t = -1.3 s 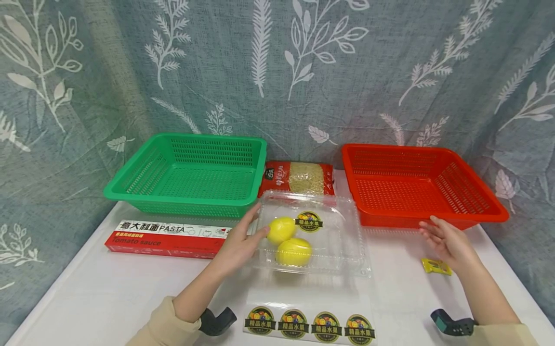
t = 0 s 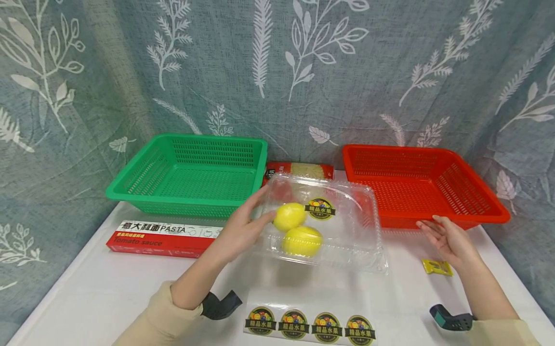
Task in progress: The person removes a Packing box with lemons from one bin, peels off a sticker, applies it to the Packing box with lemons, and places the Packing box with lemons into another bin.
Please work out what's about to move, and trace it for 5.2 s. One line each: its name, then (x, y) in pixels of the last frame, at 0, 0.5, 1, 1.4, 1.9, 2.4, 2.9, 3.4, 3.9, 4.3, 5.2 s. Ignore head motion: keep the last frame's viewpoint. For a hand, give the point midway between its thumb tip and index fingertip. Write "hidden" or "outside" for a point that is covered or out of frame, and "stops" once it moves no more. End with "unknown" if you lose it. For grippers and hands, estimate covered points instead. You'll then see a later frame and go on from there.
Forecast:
clear plastic box with lemons: (320, 222) (338, 199) (366, 189) (382, 183) (399, 176) (407, 175) (413, 178) (412, 181) (410, 185) (406, 187) (407, 189)
left hand: (262, 196) (278, 178) (303, 165) (318, 159) (335, 157) (346, 158) (354, 162) (355, 168) (357, 176) (359, 181) (370, 191)

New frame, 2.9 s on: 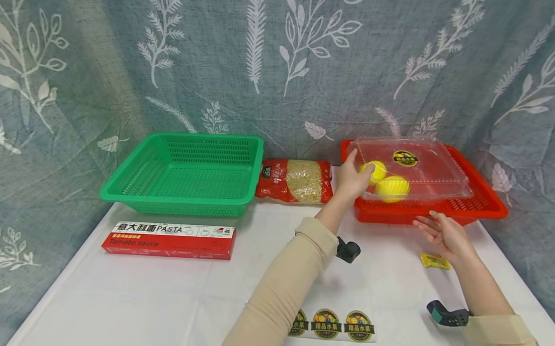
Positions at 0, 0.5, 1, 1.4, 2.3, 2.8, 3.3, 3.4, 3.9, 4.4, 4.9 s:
clear plastic box with lemons: (409, 171) (408, 174) (406, 178) (402, 180) (404, 183) stops
left hand: (350, 157) (352, 163) (354, 171) (356, 176) (367, 185) (364, 187) (363, 195) (363, 197) (365, 197) (366, 191) unknown

